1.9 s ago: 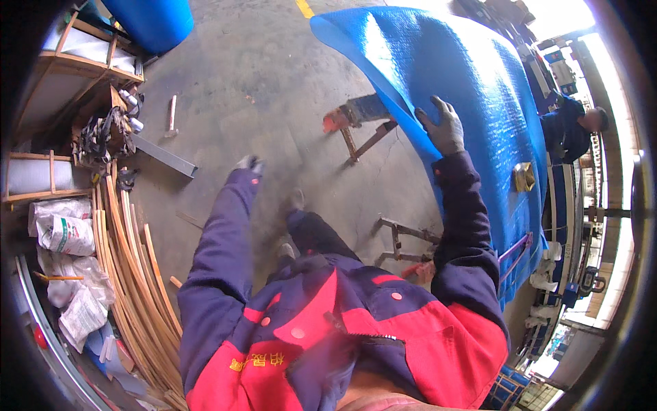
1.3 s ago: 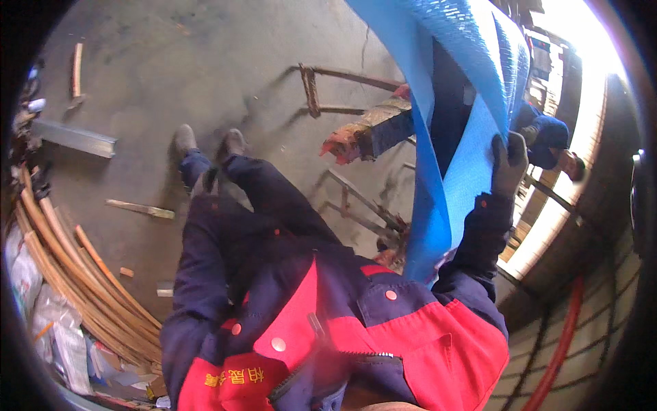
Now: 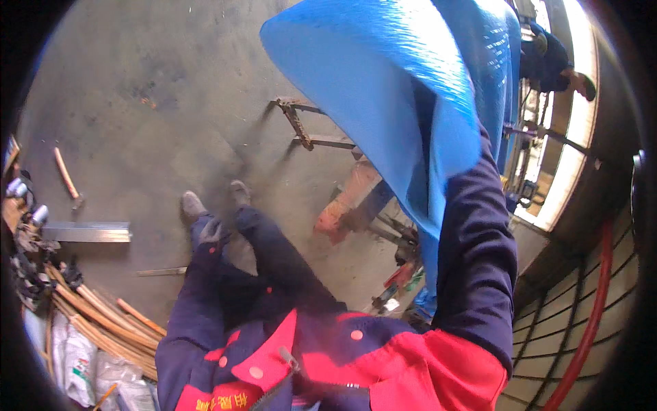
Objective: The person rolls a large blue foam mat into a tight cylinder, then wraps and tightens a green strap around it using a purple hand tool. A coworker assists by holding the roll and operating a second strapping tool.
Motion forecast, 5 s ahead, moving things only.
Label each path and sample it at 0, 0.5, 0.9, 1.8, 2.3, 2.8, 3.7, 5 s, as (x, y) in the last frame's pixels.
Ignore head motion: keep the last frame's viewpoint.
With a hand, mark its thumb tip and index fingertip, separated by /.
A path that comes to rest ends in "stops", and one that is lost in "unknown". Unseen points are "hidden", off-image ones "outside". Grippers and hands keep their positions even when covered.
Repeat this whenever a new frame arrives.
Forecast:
large blue foam sheet: (421, 87) (444, 103) (456, 121) (496, 116) (498, 111) (507, 103) (497, 86) (509, 85)
left hand: (228, 216)/(227, 209) (314, 90)/(309, 69) (418, 60)/(398, 61) (449, 36)/(444, 46) (410, 26)/outside outside outside outside
right hand: (450, 72)/(457, 60) (390, 90)/(396, 68) (387, 88)/(382, 76) (465, 138)/(464, 133) (457, 109)/(457, 108) (465, 77)/(460, 68) (459, 103)/(461, 91) (470, 80)/(477, 75)

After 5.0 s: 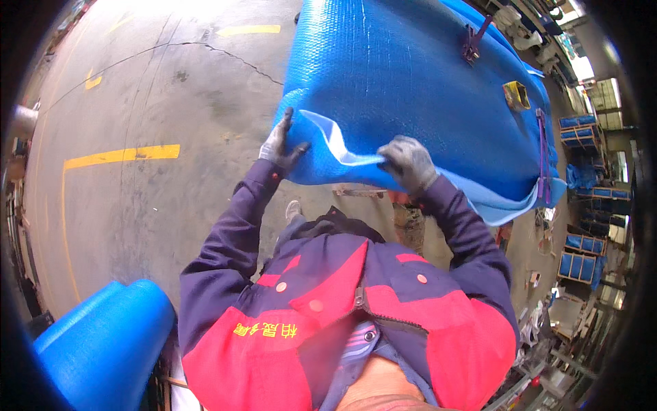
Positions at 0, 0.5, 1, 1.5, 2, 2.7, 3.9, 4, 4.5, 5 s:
large blue foam sheet: (411, 103) (415, 127) (400, 124) (411, 91) (417, 104) (440, 106) (466, 120) (467, 118) (455, 113) (442, 99)
left hand: (304, 147)/(288, 112) (268, 210)/(247, 192) (319, 195)/(323, 178) (312, 148)/(306, 144) (320, 139)/(311, 121) (314, 99)/(308, 76) (358, 120)/(370, 95) (356, 119)/(368, 96) (362, 127)/(365, 106) (372, 127)/(370, 117)
right hand: (381, 167)/(381, 156) (359, 232)/(337, 200) (345, 235)/(339, 229) (351, 123)/(353, 114) (344, 138)/(341, 103) (437, 145)/(439, 134) (498, 162)/(516, 163) (508, 174)/(524, 174) (466, 156)/(474, 150) (393, 136)/(411, 110)

